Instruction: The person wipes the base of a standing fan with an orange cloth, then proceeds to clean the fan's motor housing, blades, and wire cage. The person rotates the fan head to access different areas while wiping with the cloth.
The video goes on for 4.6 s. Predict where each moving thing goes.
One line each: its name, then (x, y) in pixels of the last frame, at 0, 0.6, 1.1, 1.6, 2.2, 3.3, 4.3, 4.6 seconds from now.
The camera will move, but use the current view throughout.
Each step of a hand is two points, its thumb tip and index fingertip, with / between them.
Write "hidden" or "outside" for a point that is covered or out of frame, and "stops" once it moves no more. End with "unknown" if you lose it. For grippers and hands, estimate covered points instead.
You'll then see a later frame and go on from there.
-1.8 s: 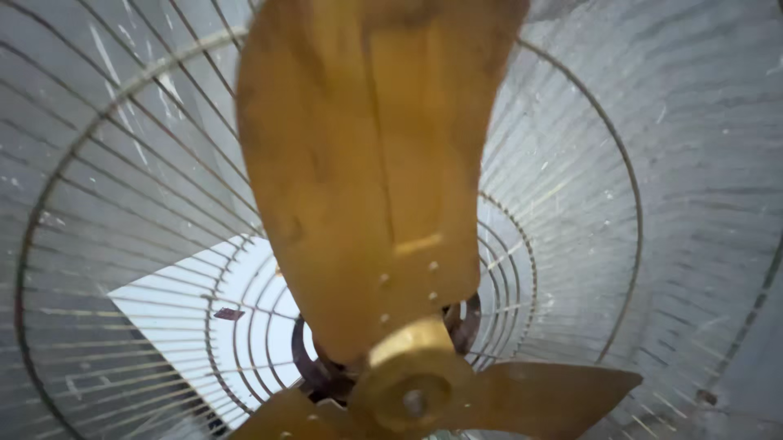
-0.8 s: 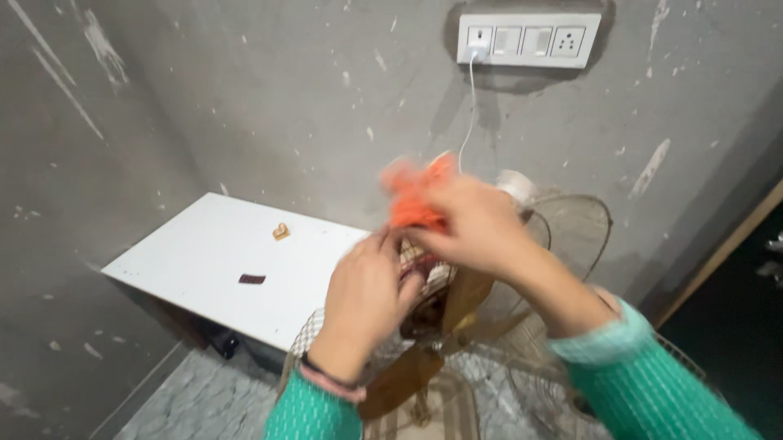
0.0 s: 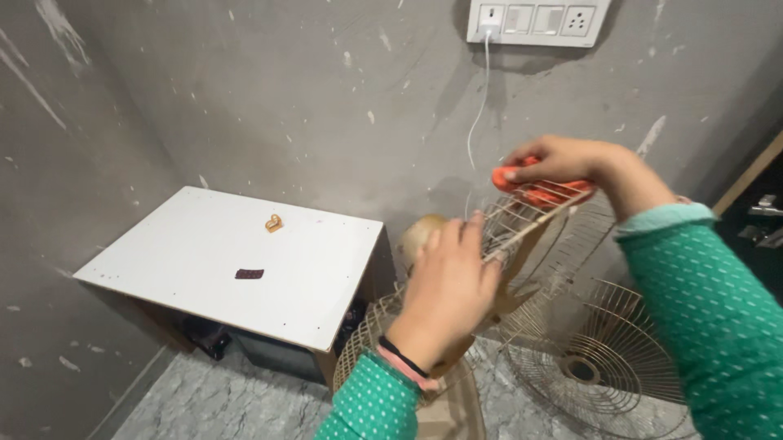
orange cloth: (538, 186) (550, 115) (474, 210) (404, 245) (458, 197) (428, 237) (435, 205) (452, 191)
gold standing fan: (508, 263) (515, 264) (481, 295) (496, 284) (477, 294) (492, 328) (491, 331) (490, 324)
left hand: (498, 260)/(473, 215) (491, 305)/(467, 218) (415, 319)/(433, 251) (388, 332)/(418, 306) (412, 308)/(434, 242) (466, 270)/(480, 255) (472, 276)/(480, 266) (468, 276)/(479, 265)
right hand: (510, 182)/(506, 176) (552, 76)/(539, 97) (486, 218)/(500, 195) (395, 283)/(405, 262) (466, 209)/(475, 190) (433, 237)/(440, 233) (437, 216)/(448, 204) (455, 199)/(471, 180)

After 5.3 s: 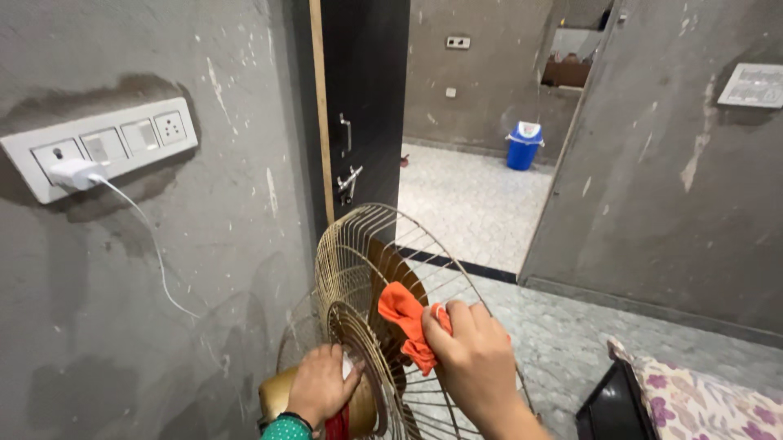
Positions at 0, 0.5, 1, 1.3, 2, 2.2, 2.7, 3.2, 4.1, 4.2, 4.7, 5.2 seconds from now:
orange cloth: (409, 323) (400, 305) (393, 308) (383, 302) (305, 338) (291, 348) (305, 333) (316, 376) (332, 392) (342, 409) (383, 434) (422, 406)
gold standing fan: (373, 361) (369, 351) (353, 354) (346, 353) (366, 353) (348, 350) (358, 349) (346, 348) (344, 352) (345, 351) (356, 353) (376, 342)
left hand: (360, 365)/(338, 355) (363, 368)/(342, 355) (361, 385)/(344, 350) (355, 387)/(345, 343) (321, 409)/(326, 374) (314, 410)/(328, 366) (319, 415)/(310, 379) (314, 414)/(312, 333) (301, 436)/(303, 351) (298, 436)/(309, 351) (283, 384)/(316, 342) (306, 382)/(330, 339)
right hand: (435, 337)/(427, 312) (419, 309)/(414, 284) (411, 308)/(408, 293) (403, 297)/(400, 287) (294, 364)/(316, 322) (286, 382)/(292, 346) (292, 344)/(308, 338) (305, 404)/(314, 378) (316, 407)/(333, 390) (322, 423)/(348, 406) (365, 416)/(391, 413) (403, 393)/(418, 387)

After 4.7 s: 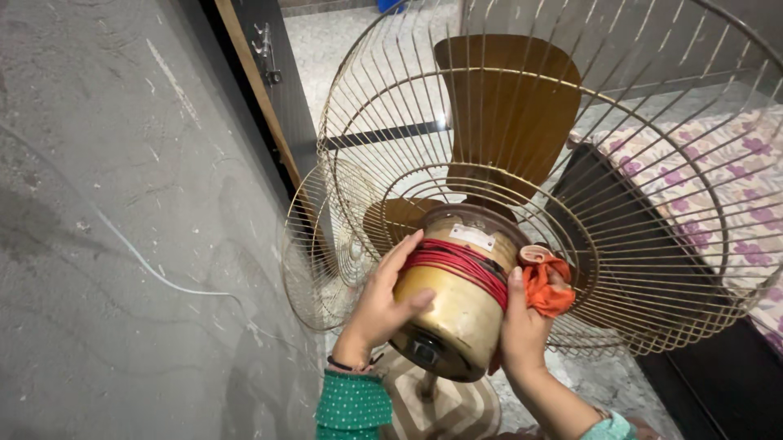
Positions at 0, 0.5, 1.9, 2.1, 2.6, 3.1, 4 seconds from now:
orange cloth: (546, 284) (549, 240) (478, 281) (490, 222) (408, 203) (431, 222) (432, 222)
gold standing fan: (477, 220) (477, 201) (478, 193) (477, 186) (478, 184) (485, 195) (449, 184)
left hand: (437, 296)/(419, 234) (449, 281)/(428, 224) (437, 213)/(416, 180) (464, 224)/(452, 203) (469, 242)/(389, 211) (419, 217)/(412, 208) (441, 218)/(440, 197)
right hand: (519, 278)/(532, 262) (526, 238)/(525, 227) (481, 311)/(475, 272) (497, 256)/(493, 219) (393, 213)/(415, 229) (449, 173)/(426, 168) (440, 192)/(443, 178)

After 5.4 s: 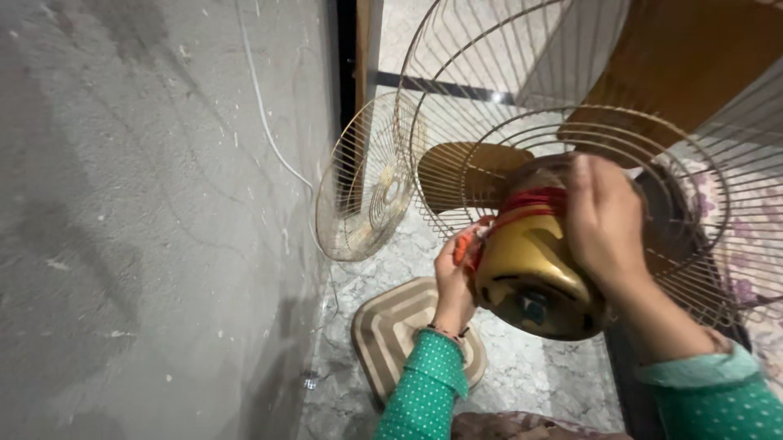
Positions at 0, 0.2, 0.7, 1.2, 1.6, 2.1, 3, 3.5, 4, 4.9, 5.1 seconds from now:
orange cloth: (467, 247) (456, 228) (691, 210) (531, 234) (546, 304) (645, 264) (587, 284) (589, 247) outside outside outside
gold standing fan: (581, 177) (599, 175) (626, 176) (610, 184) (602, 185) (595, 180) (597, 181) (605, 178) (632, 177) (629, 165) (622, 166)
left hand: (469, 236)/(478, 224) (449, 211)/(450, 198) (606, 180)/(606, 156) (509, 161)/(546, 160) (591, 227)/(603, 216) (578, 206)/(559, 168) (554, 195)/(558, 173) (545, 198)/(557, 177) (698, 163)/(686, 75) (634, 210)/(630, 112) (633, 209)/(630, 111)
right hand: (581, 162)/(573, 166) (573, 191)/(565, 173) (657, 226)/(682, 190) (515, 261)/(527, 225) (547, 337)/(533, 318) (630, 294)/(645, 254) (564, 317)/(576, 286) (581, 252)/(599, 228) outside outside (713, 97)/(774, 26)

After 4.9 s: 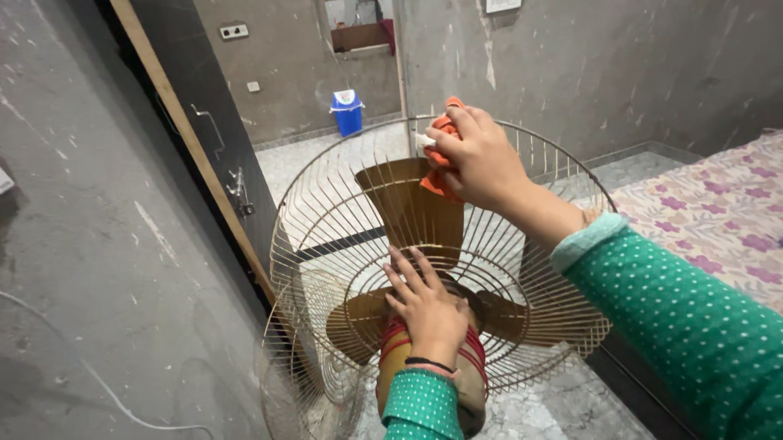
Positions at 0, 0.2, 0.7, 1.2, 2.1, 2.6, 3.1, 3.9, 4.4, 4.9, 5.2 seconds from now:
orange cloth: (440, 149) (452, 170) (515, 144) (487, 279) (487, 264) (490, 273) (443, 221) (412, 244) (435, 203) (496, 162) (498, 178)
gold standing fan: (434, 279) (431, 281) (433, 285) (437, 286) (434, 284) (434, 284) (429, 287) stops
left hand: (461, 304)/(410, 250) (459, 303)/(410, 249) (458, 297)/(389, 258) (454, 299)/(390, 260) (454, 298)/(389, 257) (453, 296)/(390, 258) (450, 296)/(380, 265) (456, 296)/(380, 273) stops
right hand: (437, 174)/(430, 131) (441, 225)/(430, 191) (506, 183)/(493, 168) (490, 326)/(473, 308) (498, 276)/(479, 266) (488, 314)/(474, 292) (455, 250)/(447, 233) (434, 277)/(410, 267) (440, 242)/(416, 227) (520, 188)/(487, 175) (526, 201)/(491, 198)

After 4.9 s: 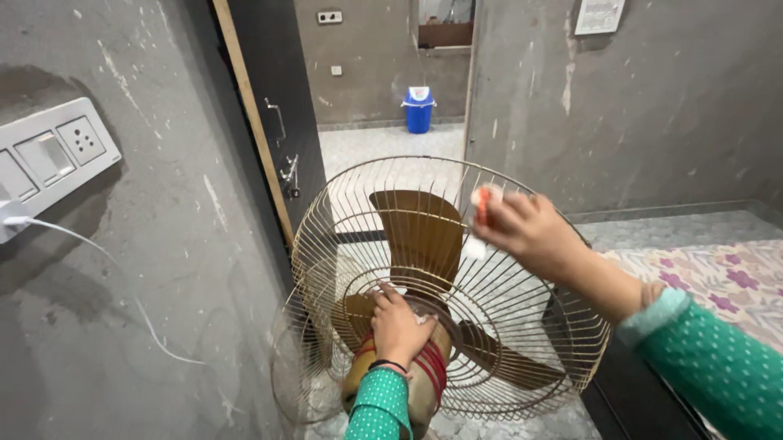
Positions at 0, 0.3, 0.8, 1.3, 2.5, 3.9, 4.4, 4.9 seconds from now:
orange cloth: (485, 210) (483, 225) (473, 263) (398, 233) (510, 332) (567, 322) (556, 269) (542, 214)
gold standing fan: (416, 303) (416, 305) (416, 306) (414, 314) (422, 317) (431, 307) (436, 292) (452, 270)
left hand: (435, 319)/(377, 283) (434, 317)/(376, 283) (435, 320)/(376, 283) (431, 318)/(375, 282) (429, 314)/(378, 283) (394, 330)/(365, 320) (420, 310)/(382, 307) (461, 286)/(422, 249)
right hand: (501, 238)/(473, 221) (504, 251)/(472, 241) (495, 290)/(479, 280) (417, 232)/(405, 222) (523, 356)/(511, 348) (573, 334)/(569, 316) (559, 268)/(553, 260) (538, 225)/(548, 206)

